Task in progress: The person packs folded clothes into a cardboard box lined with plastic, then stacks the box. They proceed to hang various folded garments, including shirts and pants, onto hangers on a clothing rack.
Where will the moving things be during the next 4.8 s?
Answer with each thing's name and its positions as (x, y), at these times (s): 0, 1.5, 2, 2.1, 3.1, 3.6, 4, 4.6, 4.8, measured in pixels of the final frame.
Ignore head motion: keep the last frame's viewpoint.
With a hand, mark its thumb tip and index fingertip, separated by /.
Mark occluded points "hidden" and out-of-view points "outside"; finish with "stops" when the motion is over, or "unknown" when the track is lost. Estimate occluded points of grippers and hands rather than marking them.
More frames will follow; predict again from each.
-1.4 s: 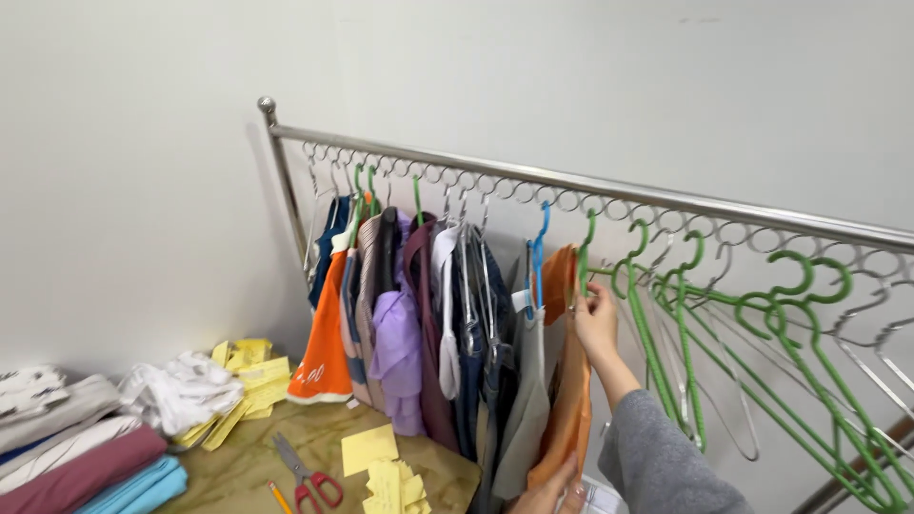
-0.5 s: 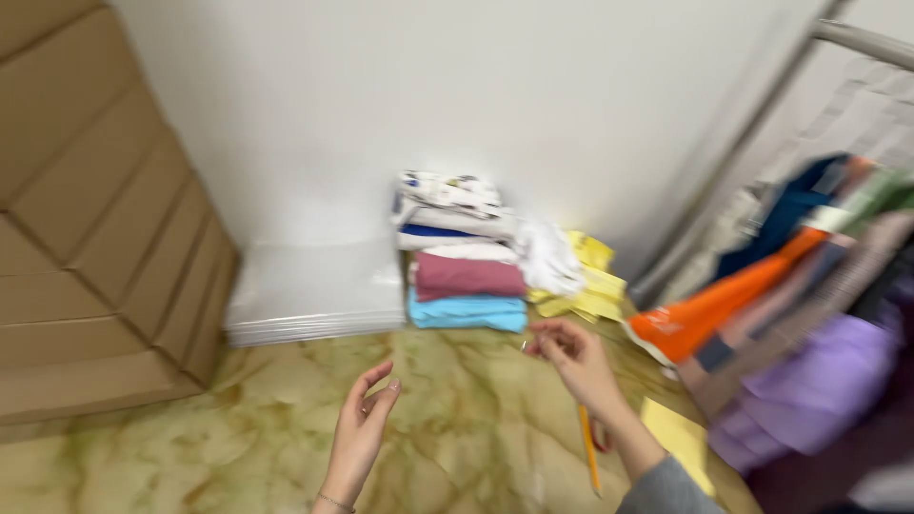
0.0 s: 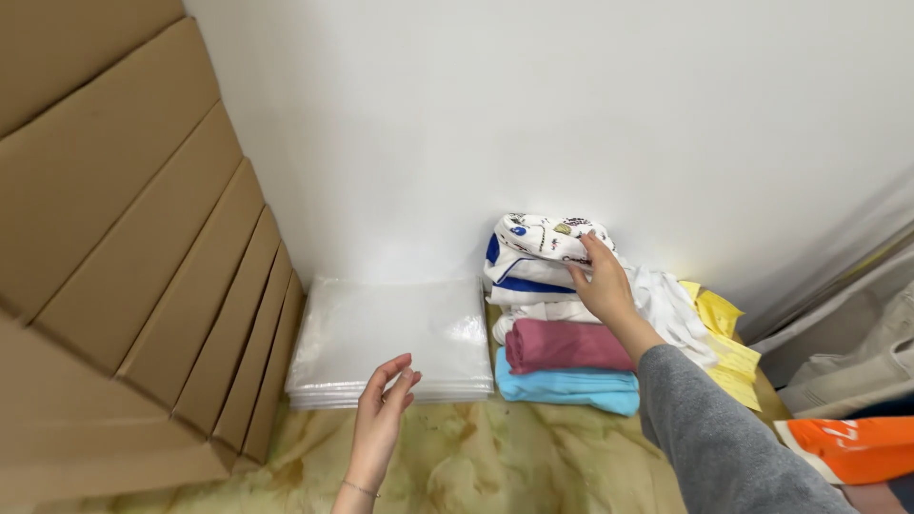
white printed shirt: (550, 237) outside hidden hidden hidden hidden hidden hidden hidden
left hand: (407, 374)/(413, 360) outside unknown
right hand: (571, 265)/(583, 236) outside unknown

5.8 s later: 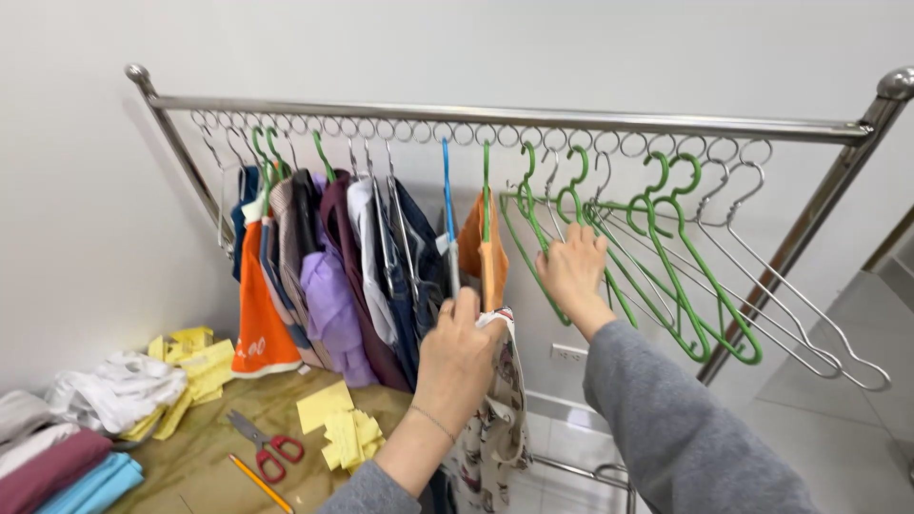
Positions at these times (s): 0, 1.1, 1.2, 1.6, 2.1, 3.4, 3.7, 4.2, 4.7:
white printed shirt: (497, 421) (495, 405) (501, 386) (544, 490) (502, 479) (596, 504) (553, 417) (533, 335) (542, 307)
green plastic hanger: (534, 236) (639, 497) (634, 490) (682, 487) (682, 449) (685, 467) (553, 316) (536, 205) (542, 211)
left hand: (487, 329)/(491, 339) (539, 424)/(559, 407) (555, 435)/(580, 407) (542, 410)/(519, 407) (504, 380)/(503, 371) (549, 430)/(526, 395) (546, 369)/(548, 357) (520, 331)/(523, 319) (419, 428)/(423, 407)
right hand: (539, 258)/(557, 254) outside outside outside outside/(597, 496) outside (558, 388)/(554, 379) (527, 233)/(533, 234) (385, 341)/(376, 332)

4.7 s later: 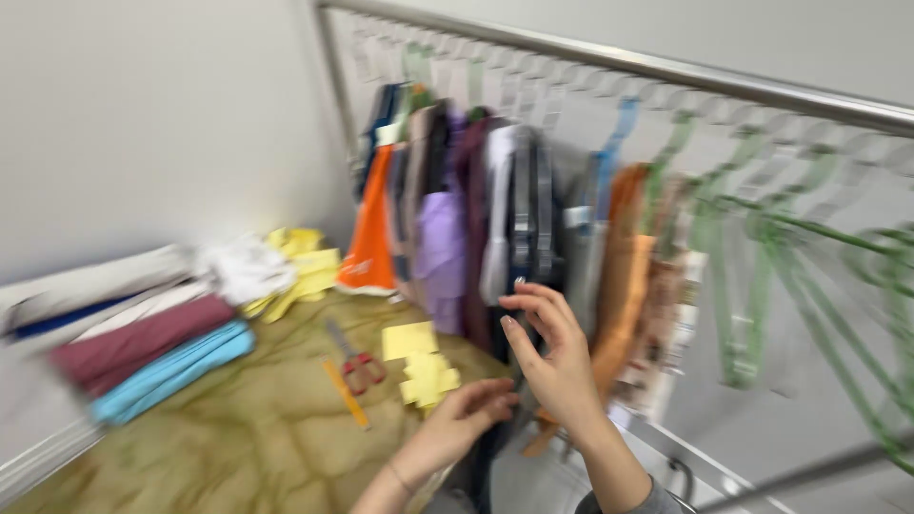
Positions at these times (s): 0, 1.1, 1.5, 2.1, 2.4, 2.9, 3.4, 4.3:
blue and white striped shirt: (97, 290) (59, 300) (23, 292) outside (51, 269) outside outside outside
left hand: (506, 408)/(512, 387) outside (24, 441)/(27, 433) (186, 344)/(66, 333) (331, 412)/(315, 356) (599, 488)/(587, 437) outside outside
right hand: (508, 321)/(500, 307) (196, 295)/(161, 260) (162, 274)/(148, 257) outside (173, 265)/(193, 132) (584, 513)/(590, 444) outside outside

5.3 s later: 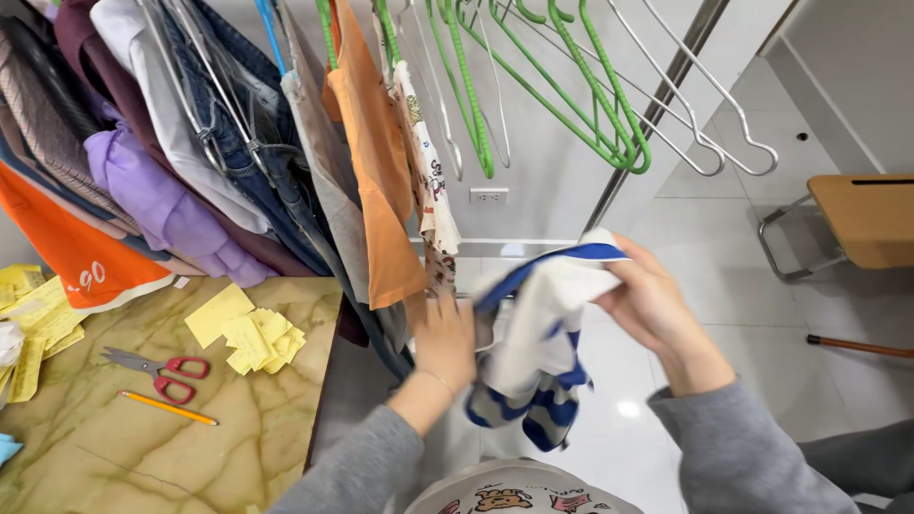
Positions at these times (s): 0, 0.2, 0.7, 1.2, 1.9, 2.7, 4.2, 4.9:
blue and white striped shirt: (540, 336) (528, 310) (514, 351) (512, 341) (540, 359) (418, 358) (466, 326) (494, 353)
silver wire hanger: (436, 93) (436, 93) (436, 93) (436, 93) (436, 93) (436, 93) hidden (643, 338)
left hand: (472, 358)/(464, 316) (544, 421)/(513, 371) (505, 263)/(524, 266) (507, 245)/(517, 235) (471, 365)/(471, 352) (346, 279)/(356, 236) (429, 267)/(444, 250) (509, 296)/(455, 296)
right hand: (598, 260)/(581, 245) (581, 230)/(562, 208) (575, 331)/(576, 287) (513, 340)/(494, 347) (551, 265)/(528, 264) (408, 108)/(430, 72) unknown

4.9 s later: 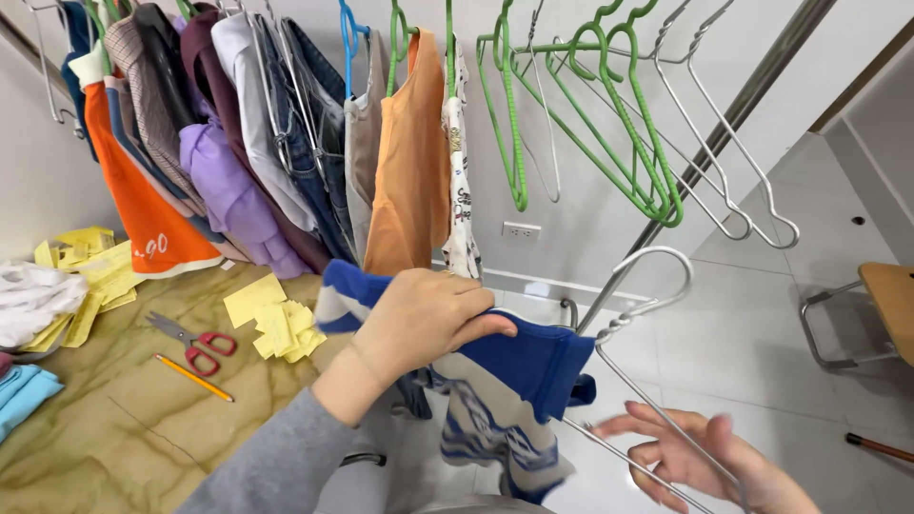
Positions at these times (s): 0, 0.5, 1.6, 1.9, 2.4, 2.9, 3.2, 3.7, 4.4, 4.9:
blue and white striped shirt: (493, 378) (448, 393) (400, 386) (401, 392) (444, 400) (576, 384) (611, 377) (538, 353) (457, 300) (443, 284)
silver wire hanger: (636, 385) (514, 310) (482, 364) (482, 352) (526, 338) (680, 339) (787, 362) (611, 366) (463, 315) (446, 159)
left hand: (515, 326)/(465, 318) (400, 306)/(352, 310) (417, 286)/(352, 310) (402, 287)/(333, 314) (432, 332)/(387, 336) (461, 319)/(443, 284) (471, 286)/(467, 278) (512, 211)/(459, 185) (499, 168)/(482, 147) (455, 171)/(456, 158)
right hand: (687, 424)/(617, 392) (666, 403)/(667, 397) (521, 384)/(514, 361) (518, 408)/(519, 397) (593, 380)/(613, 376) (743, 363)/(746, 364) (857, 408)/(857, 407) (617, 397)/(609, 396) (465, 346)/(468, 335) (467, 256)/(463, 237)

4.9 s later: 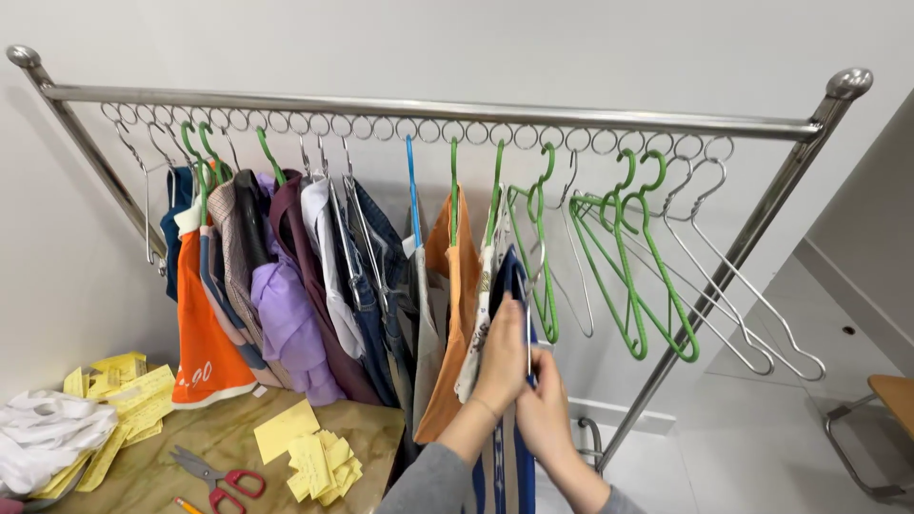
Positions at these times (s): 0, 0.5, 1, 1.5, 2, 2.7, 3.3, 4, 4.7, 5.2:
blue and white striped shirt: (507, 414) (519, 339) (530, 314) (528, 321) (516, 346) stops
dusty pink garment: outside outside outside outside outside outside outside (395, 395) (646, 447) (638, 463)
silver wire hanger: (530, 307) (518, 214) (524, 209) (522, 209) hidden hidden hidden (521, 192) stops
left hand: (514, 307)/(506, 292) (530, 350)/(520, 342) (555, 356)/(536, 336) (539, 375)/(532, 359) (377, 481)/(377, 457) outside outside (269, 429)/(251, 365) (568, 510)/(557, 482) (483, 450)/(488, 451)
right hand: (521, 383)/(516, 364) (516, 256)/(513, 246) (526, 260)/(521, 251) (520, 255)/(521, 243) (383, 443)/(372, 439) (160, 484)/(155, 487) (263, 460)/(259, 455) (456, 479)/(456, 430) (707, 420)/(670, 427) (672, 432)/(689, 462)

